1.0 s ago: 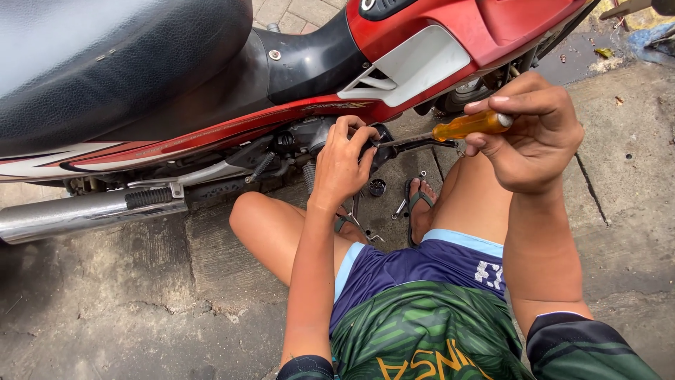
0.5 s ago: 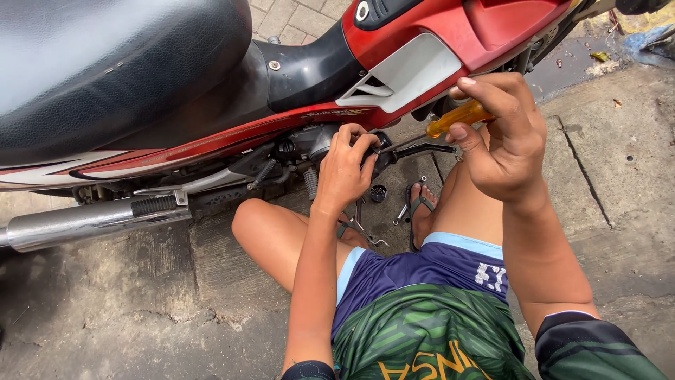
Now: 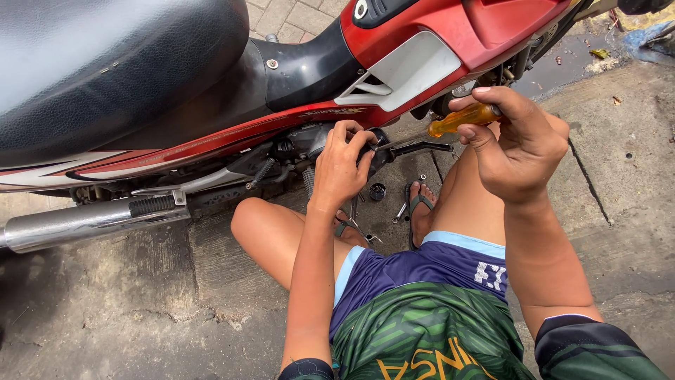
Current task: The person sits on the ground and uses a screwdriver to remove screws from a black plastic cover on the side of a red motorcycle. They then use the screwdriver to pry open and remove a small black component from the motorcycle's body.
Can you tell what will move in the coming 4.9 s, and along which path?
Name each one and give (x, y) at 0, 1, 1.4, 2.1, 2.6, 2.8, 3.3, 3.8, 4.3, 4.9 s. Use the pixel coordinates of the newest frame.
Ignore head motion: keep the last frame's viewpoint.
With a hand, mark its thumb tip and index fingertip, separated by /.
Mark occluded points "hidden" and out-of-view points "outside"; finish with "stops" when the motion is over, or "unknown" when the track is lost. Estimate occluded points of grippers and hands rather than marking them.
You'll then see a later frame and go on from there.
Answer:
screwdriver with amber handle: (441, 128) (456, 152) (447, 126) (444, 125) (434, 123) (415, 125) (399, 123) (400, 123) (394, 180) (398, 177)
black plastic cover with brackets: (377, 150) (365, 145) (364, 138) (361, 139) (343, 143) (325, 148) (321, 139) (324, 131) (313, 114) (318, 95)
left hand: (371, 153)/(371, 140) (356, 131)/(364, 118) (353, 119)/(361, 113) (347, 105)/(346, 95) (315, 188)/(310, 163) (330, 182)/(320, 165) (321, 175)/(324, 170) (321, 158)/(321, 149) (312, 141)/(309, 134) (315, 128)/(309, 130)
right hand: (462, 118)/(478, 93) (433, 132)/(433, 122) (430, 115)/(429, 113) (430, 113)/(430, 113) (424, 116)/(423, 117) (404, 116)/(403, 120) (384, 116)/(387, 116) (376, 115)/(381, 98) (375, 177)/(375, 170) (399, 155)/(392, 162)

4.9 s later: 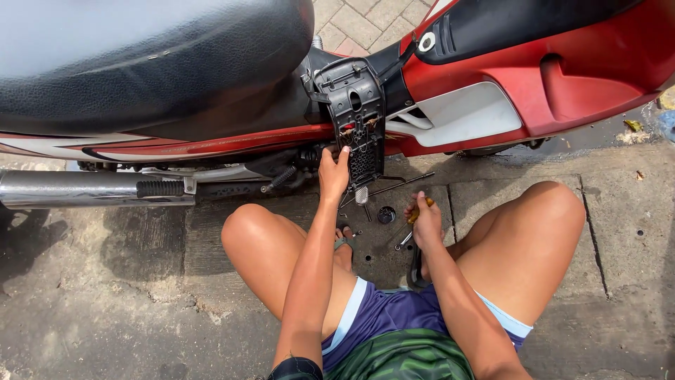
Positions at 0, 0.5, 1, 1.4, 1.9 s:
screwdriver with amber handle: (416, 213) (409, 199) (386, 189) (394, 198) (360, 204)
left hand: (345, 149)/(337, 147) (386, 212)/(377, 202) (361, 200)/(355, 198) (363, 209)/(355, 204) (350, 191)/(365, 190)
right hand: (422, 192)/(413, 196) (447, 185)/(424, 181) (426, 188)/(411, 189) (425, 190)/(422, 188) (387, 216)/(382, 207)

